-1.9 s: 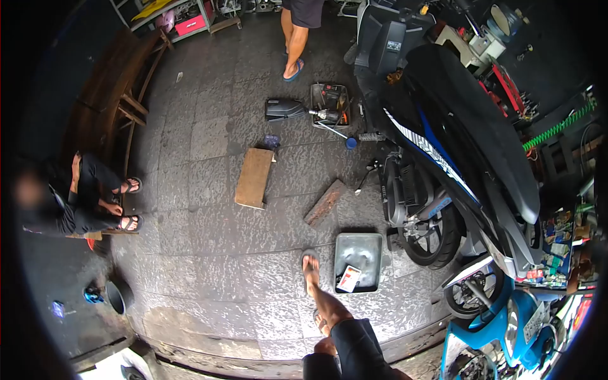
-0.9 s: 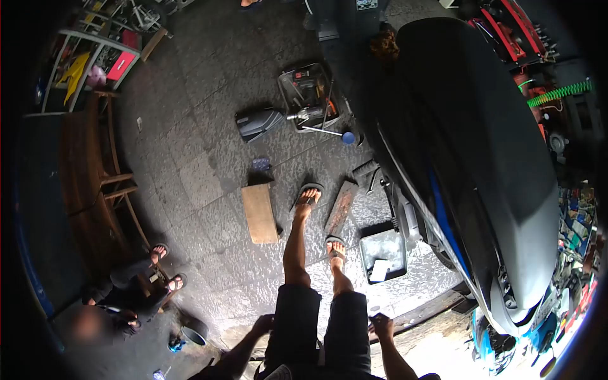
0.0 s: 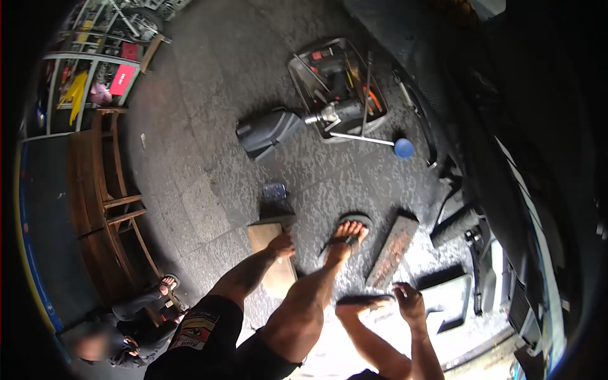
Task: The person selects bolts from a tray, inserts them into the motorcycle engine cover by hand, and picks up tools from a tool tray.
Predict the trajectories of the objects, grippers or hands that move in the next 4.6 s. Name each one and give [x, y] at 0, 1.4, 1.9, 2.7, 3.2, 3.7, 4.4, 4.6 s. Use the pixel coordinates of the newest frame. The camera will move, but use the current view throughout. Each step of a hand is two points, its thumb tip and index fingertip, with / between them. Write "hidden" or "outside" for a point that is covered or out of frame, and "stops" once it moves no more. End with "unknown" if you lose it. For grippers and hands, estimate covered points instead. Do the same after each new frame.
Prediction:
red and white plastic packet: [432, 325] [432, 325] [434, 322] [389, 321] stops
left hand: [292, 251]/[289, 248] [333, 261]/[334, 265] [382, 254]/[378, 257] [387, 260]/[382, 262] [389, 259]/[386, 260] [391, 262]/[388, 264] [405, 277]/[401, 278] [404, 276]/[401, 278]
right hand: [398, 289]/[397, 284] [418, 350]/[422, 350] [424, 325]/[443, 326] [400, 342]/[404, 341] [405, 328]/[412, 324] [429, 334]/[433, 331] [429, 334]/[430, 332] [426, 331]/[426, 329]

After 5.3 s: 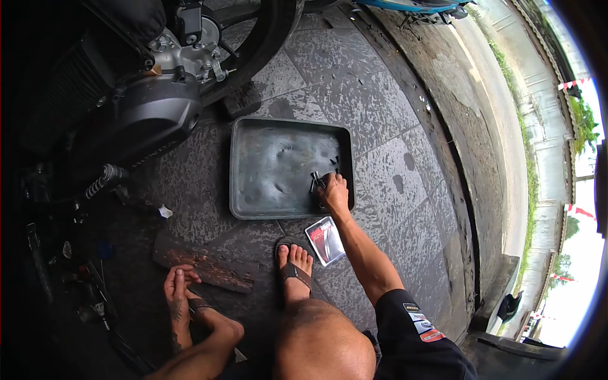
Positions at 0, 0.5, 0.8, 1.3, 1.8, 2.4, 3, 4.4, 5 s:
handful of metal bolts: [325, 184] [320, 187] [328, 186] [320, 184] [325, 187] [325, 185] [232, 258] [217, 272] [217, 271]
left hand: [179, 269]/[190, 268] [181, 269]/[191, 268] [187, 268]/[198, 267] [197, 265]/[206, 266] [197, 266]/[207, 265] [219, 250]/[229, 254] [217, 238]/[237, 239] [210, 248]/[219, 264] [208, 250]/[219, 260]
right hand: [320, 188]/[329, 178] [323, 189]/[324, 180] [324, 187]/[330, 180] [320, 187]/[322, 179] [321, 188]/[326, 182] [320, 187]/[322, 180] [241, 263]/[235, 249] [312, 195]/[324, 182] [321, 188]/[322, 180]

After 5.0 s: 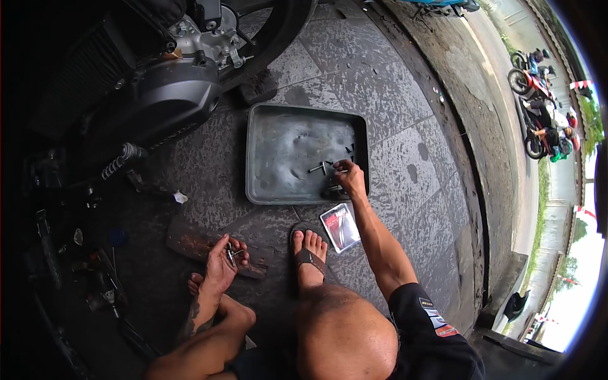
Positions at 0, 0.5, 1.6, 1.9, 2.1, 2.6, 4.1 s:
handful of metal bolts: [233, 255] [246, 250] [232, 256] [233, 257] [229, 258] [228, 257] hidden
left hand: [223, 234]/[234, 245] [236, 231]/[251, 229] [224, 230]/[233, 250] [227, 231]/[234, 249] [223, 232]/[231, 249] [222, 232]/[231, 247] unknown
right hand: [337, 174]/[338, 167] [259, 247]/[248, 237] [343, 177]/[347, 169] [327, 173]/[328, 167] [323, 174]/[317, 162] [318, 171]/[319, 166] [324, 169]/[325, 161]

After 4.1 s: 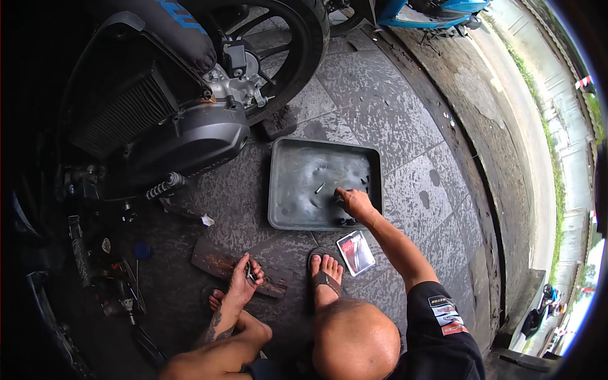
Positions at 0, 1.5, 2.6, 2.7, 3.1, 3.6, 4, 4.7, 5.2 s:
handful of metal bolts: hidden [194, 288] [208, 295] [208, 295] [207, 293] [207, 290] [207, 285] [197, 293] [204, 291]
silver bolt: hidden hidden [193, 129] [191, 128] [177, 126] stops
silver bolt: hidden hidden hidden hidden hidden hidden hidden [200, 255] [244, 131]
right hand: [340, 198]/[341, 191] [191, 300]/[171, 295] [187, 138]/[190, 126] [186, 139]/[190, 128] [184, 132]/[186, 122] [180, 132]/[198, 123] [193, 286]/[198, 274] [197, 252]/[202, 244] [252, 134]/[256, 118]

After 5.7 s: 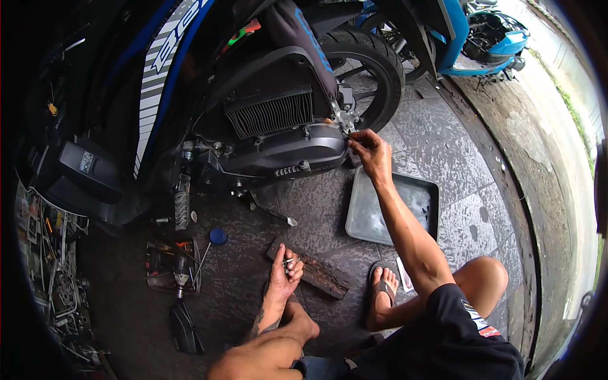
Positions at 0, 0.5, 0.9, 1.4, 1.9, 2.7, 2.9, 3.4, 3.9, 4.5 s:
handful of metal bolts: [290, 263] [291, 266] [282, 263] [265, 264] [272, 265] [272, 264] [272, 263] [271, 264] [259, 263] [263, 265]
silver bolt: hidden hidden [284, 254] [265, 244] [259, 149] [260, 143] [262, 142] [263, 138] [259, 143] [259, 143]
left hand: [281, 245]/[288, 257] [284, 245]/[292, 258] [266, 243]/[278, 253] [247, 247]/[264, 251] [258, 246]/[269, 255] [260, 246]/[271, 255] [260, 247]/[272, 256] [258, 248]/[270, 256] [239, 250]/[260, 247] [249, 247]/[265, 250]
right hand: [352, 142]/[355, 135] [347, 137]/[351, 135] [287, 244]/[291, 238] [262, 249]/[263, 243] [260, 158]/[256, 150] [266, 147]/[258, 143] [267, 147]/[261, 138] [266, 146]/[263, 136] [244, 232]/[242, 227] [250, 244]/[245, 232]

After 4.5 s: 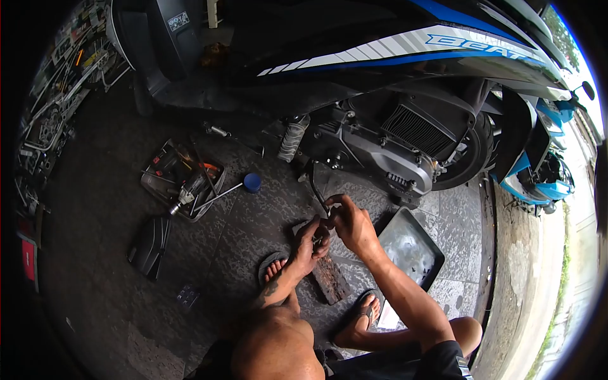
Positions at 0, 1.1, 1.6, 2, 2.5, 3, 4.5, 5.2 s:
handful of metal bolts: [318, 240] [308, 235] [305, 236] [301, 236] [298, 242] [326, 242] hidden hidden
silver bolt: [330, 211] [359, 133] [353, 125] [355, 128] [354, 126] [354, 126] hidden hidden
silver bolt: hidden hidden hidden hidden hidden [377, 221] [411, 196] [397, 201]
left hand: [316, 217]/[328, 228] [302, 215]/[314, 223] [299, 216]/[312, 223] [292, 216]/[307, 219] [291, 217]/[306, 218] [322, 225]/[328, 233] [313, 218]/[307, 223] [325, 212]/[321, 216]
right hand: [332, 215]/[334, 202] [360, 139]/[362, 131] [351, 131]/[359, 126] [354, 132]/[361, 128] [302, 242]/[301, 231] [376, 227]/[382, 222] [409, 202]/[407, 199] [395, 208]/[395, 206]

